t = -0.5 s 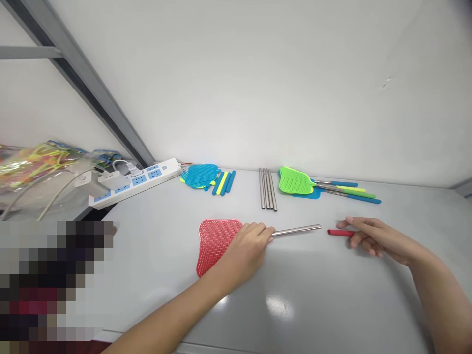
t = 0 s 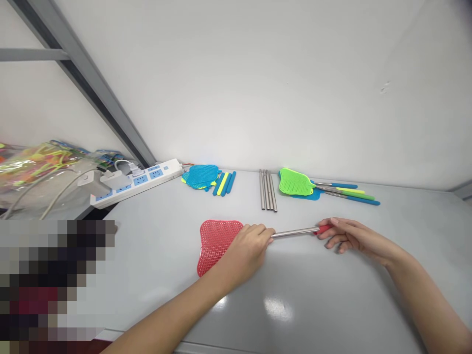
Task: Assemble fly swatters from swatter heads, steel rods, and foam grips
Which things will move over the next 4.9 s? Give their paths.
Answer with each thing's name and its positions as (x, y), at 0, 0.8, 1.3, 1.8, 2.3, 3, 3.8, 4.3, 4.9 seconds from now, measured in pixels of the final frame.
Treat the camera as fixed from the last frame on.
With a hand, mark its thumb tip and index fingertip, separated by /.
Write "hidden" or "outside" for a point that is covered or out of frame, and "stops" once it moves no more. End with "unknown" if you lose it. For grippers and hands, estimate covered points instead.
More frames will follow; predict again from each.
red swatter head: (220, 243) (220, 243) (218, 242) (217, 240) (219, 240) (225, 242) (226, 242) (227, 248) (226, 260)
telescopic steel rod: (289, 233) (289, 231) (286, 232) (282, 227) (287, 229) (289, 241) (286, 243) (287, 249) (291, 257)
red foam grip: (332, 227) (331, 224) (325, 226) (319, 220) (329, 225) (330, 242) (323, 245) (325, 250) (325, 253)
left hand: (270, 239)/(277, 237) (269, 237)/(276, 235) (269, 238)/(276, 234) (267, 234)/(273, 229) (270, 236)/(278, 230) (276, 245)/(285, 240) (277, 246)/(285, 242) (280, 252)/(288, 253) (282, 263)/(291, 265)
right hand: (333, 220)/(320, 225) (336, 219)/(319, 221) (331, 220)/(315, 224) (353, 208)/(343, 214) (362, 210)/(356, 203) (351, 204)/(325, 198) (353, 204)/(327, 201) (348, 209)/(329, 201) (346, 213)/(332, 202)

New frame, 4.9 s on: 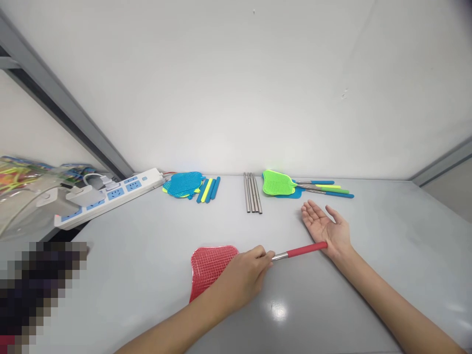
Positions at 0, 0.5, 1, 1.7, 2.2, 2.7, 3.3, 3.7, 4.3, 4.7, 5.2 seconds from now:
red swatter head: (212, 269) (211, 262) (201, 266) (192, 268) (190, 249) (175, 248) (178, 244) (183, 247) (184, 252) (184, 256) (186, 258)
telescopic steel rod: (277, 258) (272, 254) (268, 258) (260, 254) (255, 248) (243, 230) (244, 224) (246, 226) (246, 230) (248, 238) (252, 242)
red foam grip: (307, 249) (304, 249) (297, 256) (283, 250) (280, 248) (263, 226) (265, 218) (269, 220) (268, 223) (271, 235) (274, 238)
left hand: (268, 265)/(277, 265) (268, 257)/(273, 260) (262, 263)/(262, 269) (246, 261)/(254, 263) (266, 253)/(253, 256) (250, 232)/(242, 239) (243, 228)/(247, 225) (246, 231)/(251, 227) (248, 232)/(246, 241) (251, 241)/(244, 251) (255, 245)/(248, 252)
right hand: (324, 209)/(312, 200) (322, 209)/(312, 200) (314, 214)/(304, 208) (296, 213)/(287, 209) (293, 209)/(283, 207) (279, 216)/(268, 226) (287, 208)/(279, 220) (294, 206)/(279, 212) (282, 217)/(272, 224) (282, 229)/(288, 247) (283, 230)/(296, 245)

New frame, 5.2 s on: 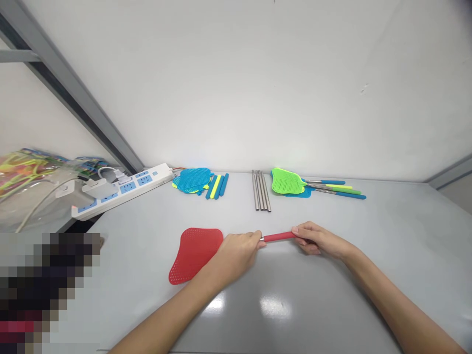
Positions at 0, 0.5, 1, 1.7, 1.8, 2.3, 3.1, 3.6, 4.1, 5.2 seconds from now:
red swatter head: (196, 253) (199, 255) (201, 254) (230, 236) (231, 238) (242, 204) (242, 204) (252, 204) (264, 213) (270, 214)
telescopic steel rod: (261, 239) (262, 237) (263, 235) (267, 224) (270, 225) (286, 207) (292, 207) (302, 207) (314, 211) (319, 212)
red foam grip: (283, 236) (284, 233) (285, 230) (301, 220) (304, 219) (321, 210) (327, 210) (339, 210) (350, 211) (354, 212)
left hand: (264, 242)/(257, 250) (264, 241)/(257, 248) (267, 238)/(262, 245) (232, 204)/(234, 199) (230, 203)/(231, 197) (235, 201)/(235, 197) (220, 202)/(228, 203) (232, 201)/(237, 202) (245, 210)/(245, 219) (250, 214)/(250, 217)
right hand: (293, 229)/(306, 245) (293, 224)/(303, 243) (290, 221)/(298, 243) (309, 209)/(316, 230) (313, 207)/(320, 229) (330, 202)/(334, 223) (342, 201)/(338, 223) (353, 199)/(349, 222) (364, 202)/(361, 220) (364, 204)/(367, 219)

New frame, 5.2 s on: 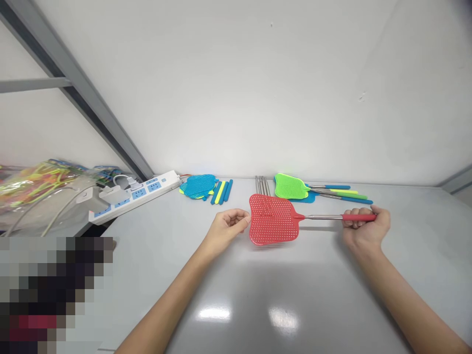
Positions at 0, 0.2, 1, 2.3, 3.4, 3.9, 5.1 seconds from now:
red swatter head: (274, 219) (275, 222) (279, 227) (277, 232) (272, 225) (262, 236) (257, 241)
telescopic steel rod: (323, 217) (325, 218) (329, 219) (328, 223) (322, 218) (306, 224) (301, 233)
red foam grip: (360, 217) (361, 217) (362, 218) (361, 220) (355, 217) (336, 219) (334, 230)
left hand: (253, 219)/(254, 221) (254, 221)/(254, 225) (255, 224)/(258, 231) (258, 221)/(263, 232) (259, 221)/(270, 221) (259, 224)/(266, 225) (260, 228)/(262, 238)
right hand: (370, 209)/(374, 224) (371, 208)/(377, 224) (369, 207)/(375, 223) (369, 208)/(373, 225) (365, 206)/(369, 224) (342, 205)/(351, 217) (337, 215)/(343, 234)

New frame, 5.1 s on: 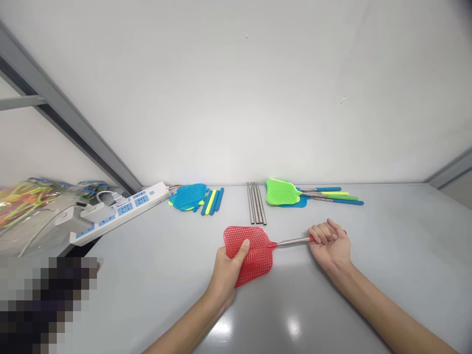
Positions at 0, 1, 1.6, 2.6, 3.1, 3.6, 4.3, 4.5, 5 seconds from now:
red swatter head: (249, 253) (249, 250) (247, 246) (229, 256) (230, 267) (229, 268) (230, 281) stops
telescopic steel rod: (294, 242) (293, 235) (294, 235) (287, 252) (294, 263) (297, 263) (294, 262) (293, 262) (290, 262)
red foam grip: (327, 236) (330, 227) (336, 230) (330, 248) (339, 257) (338, 256) (336, 254) stops
left hand: (251, 240)/(254, 249) (247, 235)/(255, 237) (245, 231)/(253, 236) (268, 259)/(272, 252) (270, 268)/(275, 274) (269, 267)/(275, 274) (268, 268)/(273, 280) (267, 268)/(269, 282) (264, 269)/(270, 281)
right hand: (329, 220)/(336, 239) (317, 214)/(326, 228) (297, 224)/(288, 235) (280, 245)/(275, 262) (274, 260)/(280, 280) (274, 260)/(287, 276) stops

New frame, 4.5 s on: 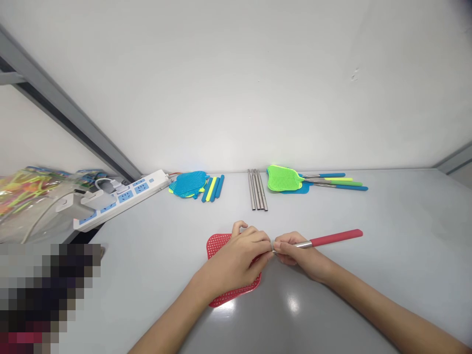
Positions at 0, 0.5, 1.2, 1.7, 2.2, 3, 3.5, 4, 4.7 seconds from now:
red swatter head: (229, 265) (227, 264) (225, 259) (224, 256) (223, 251) (218, 244) (217, 237) (217, 232) (214, 241)
telescopic steel rod: (294, 246) (291, 246) (289, 243) (288, 242) (288, 239) (286, 237) (284, 234) (283, 232) (282, 244)
red foam grip: (337, 237) (337, 236) (340, 235) (341, 234) (343, 233) (347, 231) (347, 229) (345, 235) (346, 248)
left hand: (268, 251)/(270, 264) (265, 252)/(270, 264) (263, 249)/(261, 263) (260, 247)/(259, 260) (259, 244)/(258, 256) (255, 240)/(253, 252) (252, 237)/(253, 245) (258, 241)/(278, 231) (269, 244)/(267, 255)
right hand: (274, 245)/(288, 260) (274, 243)/(287, 258) (277, 240)/(290, 256) (277, 238)/(290, 254) (279, 235)/(292, 249) (283, 231)/(295, 246) (283, 228)/(293, 243) (285, 224)/(277, 246) (276, 240)/(287, 255)

